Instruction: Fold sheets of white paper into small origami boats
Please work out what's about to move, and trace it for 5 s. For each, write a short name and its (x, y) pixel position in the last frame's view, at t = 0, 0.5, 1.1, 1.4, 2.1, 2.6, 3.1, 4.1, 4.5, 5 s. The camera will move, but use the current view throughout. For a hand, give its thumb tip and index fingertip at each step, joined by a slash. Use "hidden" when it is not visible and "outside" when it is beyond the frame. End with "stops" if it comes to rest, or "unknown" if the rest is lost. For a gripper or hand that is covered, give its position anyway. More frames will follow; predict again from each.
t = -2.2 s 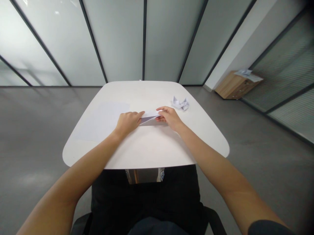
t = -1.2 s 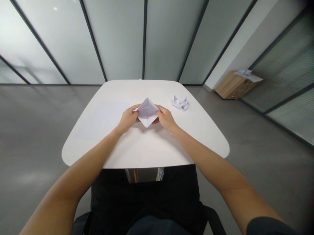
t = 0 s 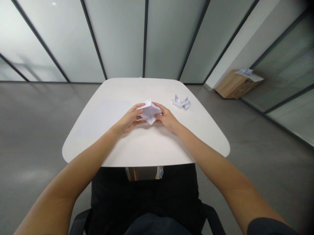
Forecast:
white folded origami paper: (150, 112) (149, 112) (150, 108) (149, 109) (148, 108) (147, 108) (149, 111) (147, 114) (146, 118) (146, 120)
left hand: (144, 110)/(145, 106) (145, 111)/(144, 104) (148, 112)/(147, 104) (146, 111)/(147, 106) (143, 110)/(144, 103) (143, 111)/(141, 101) (145, 111)/(139, 100) (146, 117)/(145, 107) (142, 120)/(140, 107) (143, 121)/(146, 115)
right hand: (155, 116)/(152, 103) (153, 116)/(154, 103) (152, 115)/(157, 101) (150, 116)/(155, 102) (149, 117)/(152, 105) (155, 118)/(155, 103) (149, 115)/(154, 104) (148, 118)/(147, 116) (150, 121)/(149, 119) (150, 122)/(148, 121)

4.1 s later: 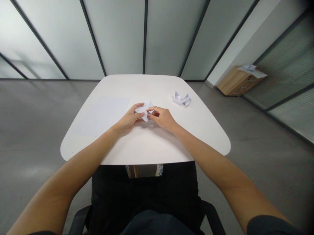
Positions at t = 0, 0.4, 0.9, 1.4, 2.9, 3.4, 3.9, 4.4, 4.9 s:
white folded origami paper: (146, 111) (145, 115) (146, 118) (145, 120) (143, 119) (145, 121) stops
left hand: (145, 114)/(144, 105) (141, 118)/(139, 105) (142, 119)/(145, 112) (142, 122)/(142, 121) (140, 123)/(142, 122) (145, 121)/(145, 121) (145, 122)/(145, 119) stops
right hand: (148, 116)/(146, 113) (149, 118)/(148, 117) (149, 120)/(147, 119) (147, 124)/(146, 122) (143, 125)/(146, 121) (148, 123)/(147, 121) (148, 127)/(147, 121) (146, 129)/(146, 120) (153, 121)/(147, 114)

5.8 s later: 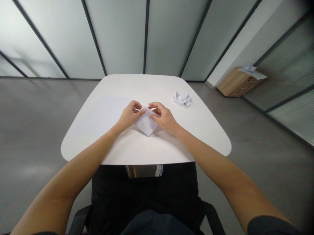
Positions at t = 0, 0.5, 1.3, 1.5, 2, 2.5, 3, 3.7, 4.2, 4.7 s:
white folded origami paper: (147, 121) (150, 125) (146, 131) stops
left hand: (146, 111)/(141, 108) (149, 113)/(148, 112) (147, 113)/(145, 116) (146, 113)/(144, 118) (147, 111)/(143, 116) (149, 114)/(147, 117) stops
right hand: (151, 117)/(149, 106) (150, 112)/(150, 111) (147, 120)/(144, 116) (146, 120)/(145, 115) (146, 119)/(148, 118) (145, 118)/(150, 118) stops

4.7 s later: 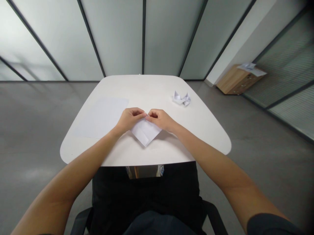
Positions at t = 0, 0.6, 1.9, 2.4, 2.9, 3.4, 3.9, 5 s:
white folded origami paper: (146, 131) (146, 132) (148, 112) (145, 106) (145, 105) (146, 104) (146, 103) (147, 105)
left hand: (147, 115)/(145, 116) (147, 115)/(143, 117) (144, 110)/(142, 110) (140, 105)/(138, 106) (148, 114)/(146, 114) (150, 115)/(146, 111) (148, 112)/(145, 110) (138, 109)/(134, 110)
right hand: (145, 119)/(149, 120) (146, 115)/(149, 121) (155, 103)/(161, 113) (146, 114)/(150, 115) (144, 114)/(149, 114) (144, 113)/(149, 114) (145, 112)/(147, 114) (146, 115)/(148, 115)

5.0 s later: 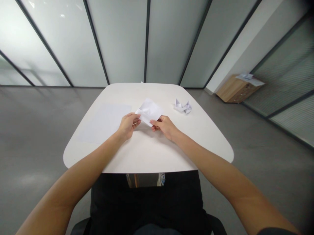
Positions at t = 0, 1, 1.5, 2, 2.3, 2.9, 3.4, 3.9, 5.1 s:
white folded origami paper: (150, 112) (148, 114) (149, 112) (149, 111) (149, 114) (147, 120) (150, 123) (145, 130) (146, 131)
left hand: (141, 115)/(138, 116) (144, 116)/(137, 120) (144, 114)/(139, 119) (143, 115)/(140, 119) (146, 118)/(143, 119) (142, 112)/(142, 119) (144, 121)/(144, 120) (147, 119)/(145, 122) (145, 118)/(143, 117)
right hand: (149, 122)/(151, 122) (149, 124)/(151, 123) (150, 121)/(152, 120) (152, 117)/(155, 121) (154, 119)/(155, 122) (154, 118)/(155, 122) (156, 118)/(157, 122) (152, 124)/(151, 127) (152, 124)/(152, 124)

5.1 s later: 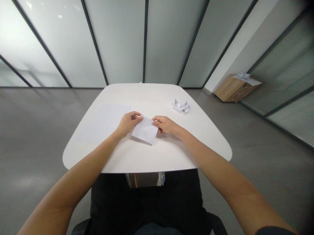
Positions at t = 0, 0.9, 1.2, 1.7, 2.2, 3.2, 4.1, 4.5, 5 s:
white folded origami paper: (145, 131) (151, 127) (148, 125) (148, 124) (148, 126) (150, 127) stops
left hand: (144, 118)/(142, 117) (139, 124)/(140, 124) (136, 124)/(136, 123) (137, 125)/(139, 120) (137, 125)/(139, 125) (139, 129)/(143, 130) (137, 134)/(145, 132) stops
right hand: (151, 124)/(151, 124) (155, 120)/(155, 117) (158, 124)/(156, 121) (157, 125)/(156, 122) (157, 125)/(157, 124) (161, 127)/(159, 128) (162, 127)/(160, 129) (163, 128)/(160, 129) (160, 131)/(154, 129)

